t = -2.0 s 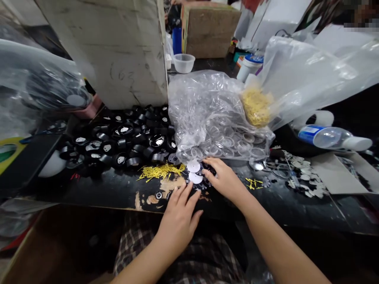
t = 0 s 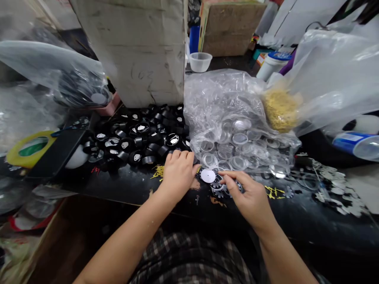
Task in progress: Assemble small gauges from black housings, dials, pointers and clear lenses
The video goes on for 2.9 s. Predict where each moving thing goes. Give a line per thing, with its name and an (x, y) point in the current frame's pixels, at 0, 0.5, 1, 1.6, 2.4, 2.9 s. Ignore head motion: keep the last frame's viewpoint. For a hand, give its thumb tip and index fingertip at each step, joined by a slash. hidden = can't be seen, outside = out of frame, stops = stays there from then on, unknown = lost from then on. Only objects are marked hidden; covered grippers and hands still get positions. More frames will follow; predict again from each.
black round gauge housing: hidden (181, 182) (185, 196) (194, 193) (172, 196) (170, 192)
black gauge dial with white back: (208, 175) (210, 178) (202, 188) (200, 196) (174, 196) (172, 190)
left hand: (199, 165)/(194, 158) (179, 181)/(180, 171) (172, 189)/(184, 182) (194, 198)/(195, 183) (176, 198)/(177, 188) (170, 192)/(172, 184)
right hand: (225, 180)/(218, 176) (212, 183)/(209, 174) (201, 193)/(198, 184) (202, 190)/(202, 189) (191, 186)/(186, 186) (186, 188)/(185, 189)

